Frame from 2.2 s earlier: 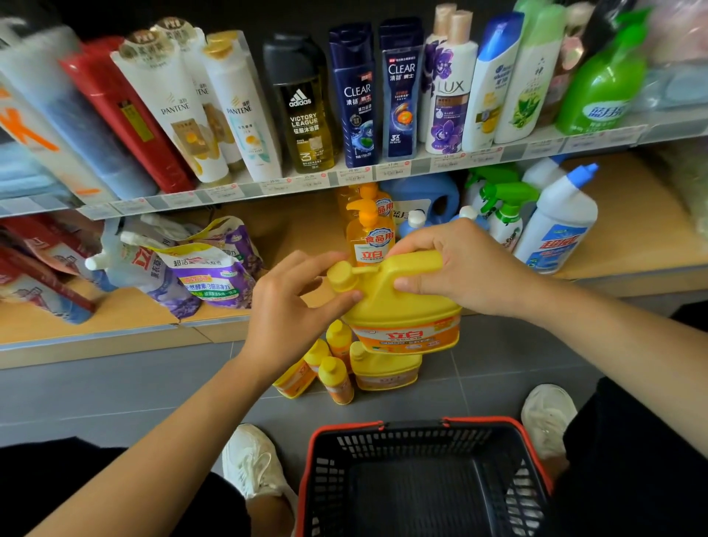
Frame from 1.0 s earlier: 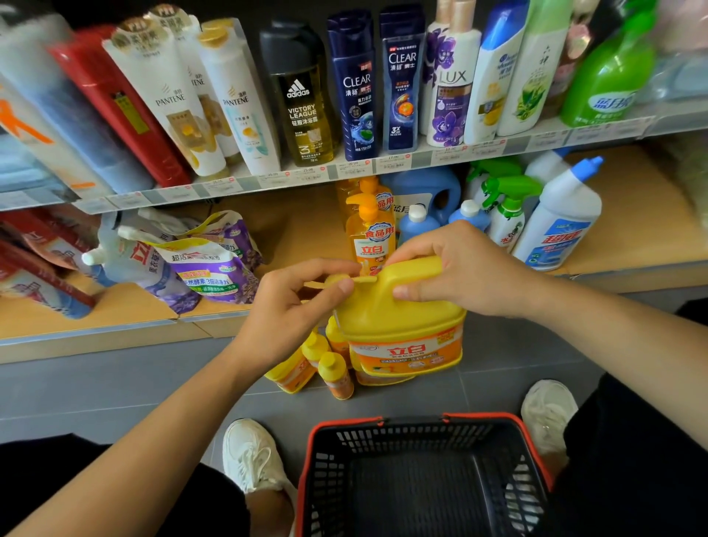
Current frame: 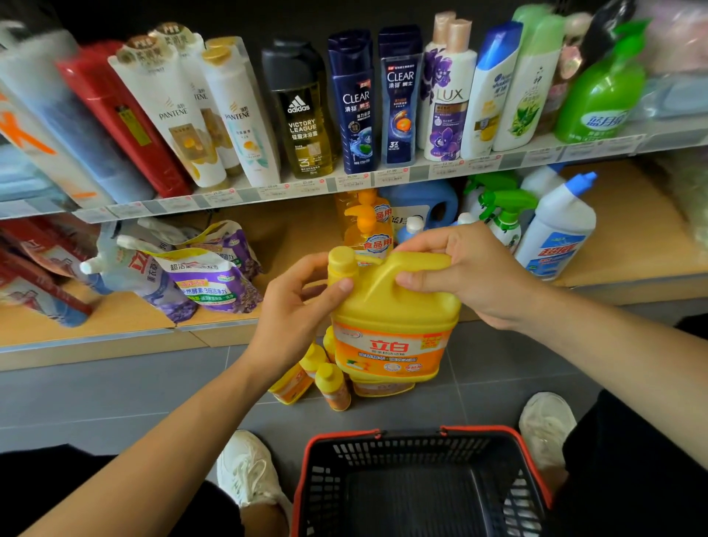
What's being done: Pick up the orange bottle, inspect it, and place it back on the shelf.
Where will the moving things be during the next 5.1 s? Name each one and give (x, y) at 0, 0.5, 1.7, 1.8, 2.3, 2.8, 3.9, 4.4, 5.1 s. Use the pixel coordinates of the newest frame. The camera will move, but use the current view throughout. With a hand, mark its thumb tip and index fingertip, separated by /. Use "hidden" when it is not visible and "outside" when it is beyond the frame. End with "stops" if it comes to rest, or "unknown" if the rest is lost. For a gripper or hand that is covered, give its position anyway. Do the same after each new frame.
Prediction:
large yellow detergent jug with orange label: (393, 318) (392, 329) (344, 286) (342, 292) (371, 312) (387, 305) (378, 294) (387, 291) (387, 270)
left hand: (347, 281)/(347, 257) (356, 290)/(358, 262) (331, 287)/(304, 234) (340, 300)/(313, 241) (369, 313)/(359, 254) (366, 304)/(374, 258) (311, 261)/(330, 250) (346, 283)/(342, 238) (352, 308)/(365, 313)
right hand: (402, 278)/(395, 256) (408, 279)/(396, 255) (416, 286)/(414, 288) (404, 285)/(414, 270) (384, 347)/(368, 265) (378, 331)/(379, 251) (383, 321)/(392, 249) (392, 304)/(398, 250) (410, 255)/(412, 232)

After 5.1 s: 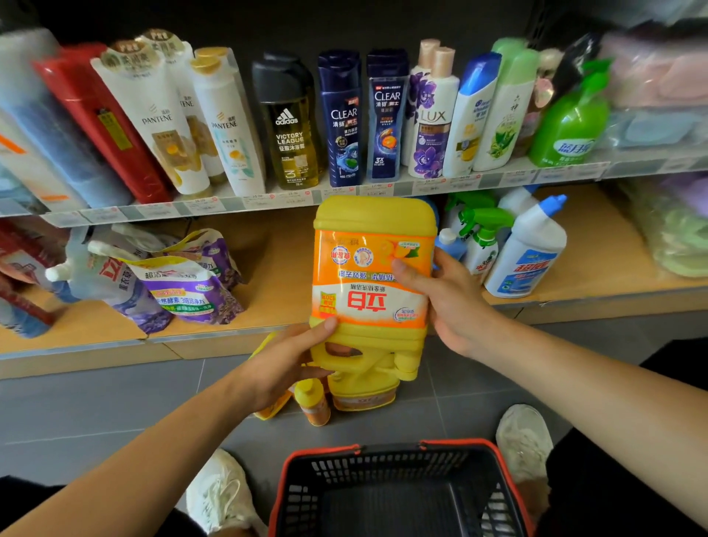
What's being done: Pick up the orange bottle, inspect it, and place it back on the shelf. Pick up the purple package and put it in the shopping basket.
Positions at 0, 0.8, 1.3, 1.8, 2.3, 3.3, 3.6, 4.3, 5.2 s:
large yellow detergent jug with orange label: (371, 283) (316, 297) (283, 270) (286, 262) (294, 245) (281, 221) stops
purple and white detergent refill pouch: (186, 291) (186, 291) (186, 291) (186, 291) (180, 290) (192, 284) (251, 290) (296, 283) (359, 304)
left hand: (335, 321)/(348, 326) (329, 274)/(312, 276) (260, 244)/(256, 221) (202, 281)/(201, 262) (147, 264)/(146, 259) (163, 222)/(163, 230) (184, 244)/(166, 209) (287, 245)/(285, 240) (307, 233)/(318, 223)
right hand: (393, 269)/(395, 246) (352, 298)/(376, 222) (274, 283)/(287, 234) (267, 271)/(299, 245) (286, 257)/(294, 270) (193, 239)/(205, 248) (243, 215)/(268, 239) (342, 239)/(339, 208) (343, 237)/(361, 257)

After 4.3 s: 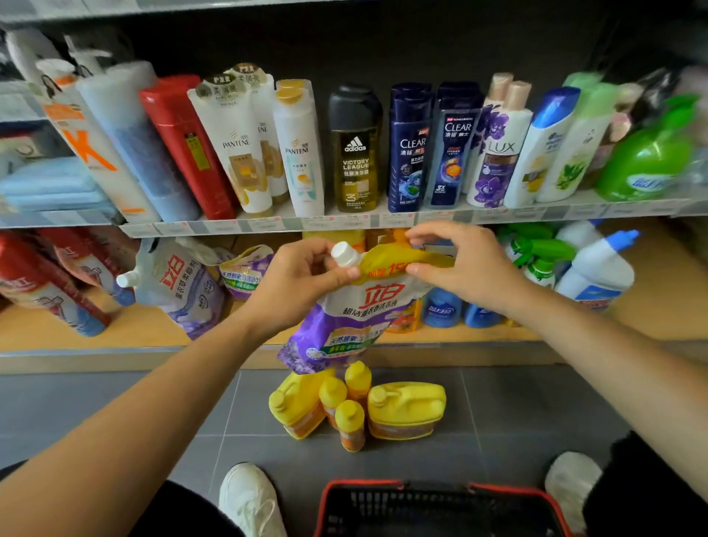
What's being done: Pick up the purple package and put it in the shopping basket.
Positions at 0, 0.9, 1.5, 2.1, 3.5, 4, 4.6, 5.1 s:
purple and white detergent refill pouch: (356, 307) (431, 333) (434, 343) (437, 316) (403, 293) (430, 341) (451, 304) (449, 305)
left hand: (358, 270)/(353, 265) (380, 260)/(388, 250) (380, 270)/(393, 253) (381, 311)/(389, 291) (364, 240)/(358, 247) (416, 270)/(403, 271) (408, 316)/(411, 295) (421, 361)/(427, 285)
right hand: (407, 266)/(405, 235) (413, 266)/(428, 286) (409, 276)/(430, 298) (439, 241)/(440, 263) (465, 288)/(483, 316) (428, 276)/(422, 266) (462, 240)/(454, 227) (468, 239)/(458, 222)

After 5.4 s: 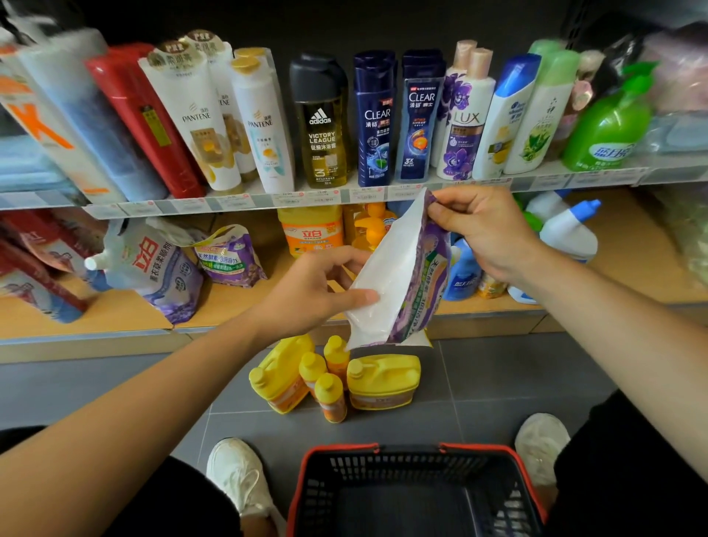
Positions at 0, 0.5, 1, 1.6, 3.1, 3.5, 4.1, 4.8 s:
purple and white detergent refill pouch: (403, 275) (408, 271) (416, 271) (360, 265) (324, 293) (187, 327) (195, 393) (233, 375)
purple and white detergent refill pouch: (227, 256) (227, 256) (227, 256) (227, 256) (227, 256) (227, 256) (227, 256) (210, 266)
left hand: (375, 292)/(382, 262) (373, 288)/(367, 231) (345, 276)/(341, 254) (343, 220)/(338, 224) (250, 263)/(252, 273) (157, 261)/(153, 282) (190, 348)/(179, 366) (210, 333)/(212, 324)
right hand: (431, 211)/(419, 195) (423, 212)/(420, 199) (440, 200)/(440, 194) (450, 228)/(447, 209) (407, 250)/(412, 260) (300, 325)/(302, 304) (225, 250)/(244, 218) (214, 252)/(220, 247)

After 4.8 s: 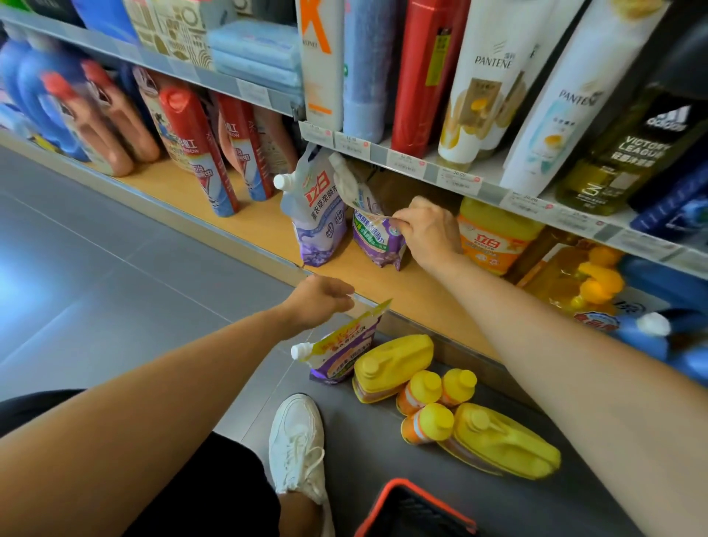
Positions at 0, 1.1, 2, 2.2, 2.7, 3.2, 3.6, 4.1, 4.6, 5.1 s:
purple and white detergent refill pouch: (377, 231) (538, 313) outside outside outside outside (660, 392) (648, 381) (617, 448) outside
left hand: (351, 302)/(353, 292) (466, 237)/(463, 219) outside outside outside (639, 361)/(605, 346) (706, 343)/(670, 352) (679, 319)/(689, 338) (667, 348)/(680, 346) (510, 434)/(511, 413)
right hand: (391, 219)/(396, 216) (663, 251)/(692, 303) outside outside outside outside outside (621, 409)/(648, 342) outside (572, 487)/(576, 452)

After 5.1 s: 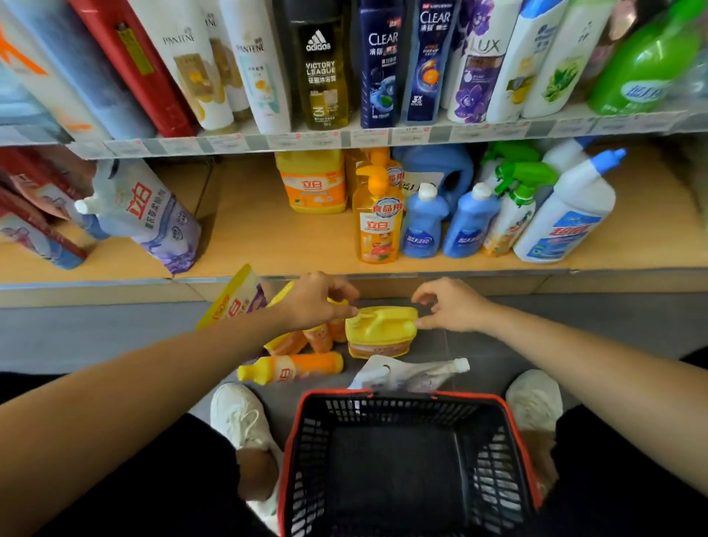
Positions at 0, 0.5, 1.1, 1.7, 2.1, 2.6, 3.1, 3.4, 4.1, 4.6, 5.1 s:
purple and white detergent refill pouch: (236, 301) (236, 301) (236, 301) (236, 301) (236, 301) (236, 301) (236, 301) (210, 323) (163, 313) (112, 266) (112, 262)
purple and white detergent refill pouch: (404, 374) (405, 376) (402, 321) (429, 228) (437, 194) (405, 202) (355, 223) (287, 219) (243, 208) (232, 209) (203, 216)
left hand: (355, 312)/(355, 299) (379, 371)/(357, 370) (362, 278)/(353, 300) (371, 258)/(366, 230) (398, 239)/(396, 223) (381, 263)/(376, 239) (241, 300)/(226, 272) (221, 316)/(216, 317) (190, 293)/(180, 314) (143, 229)/(142, 240) (149, 228)/(150, 239)
right hand: (412, 325)/(413, 303) (451, 382)/(439, 365) (462, 298)/(445, 287) (459, 188)/(457, 168) (500, 124)/(479, 116) (476, 145)/(472, 127) (371, 173)/(364, 147) (303, 180)/(297, 155) (282, 216)/(291, 219) (249, 186)/(260, 194) (227, 243)/(221, 221)

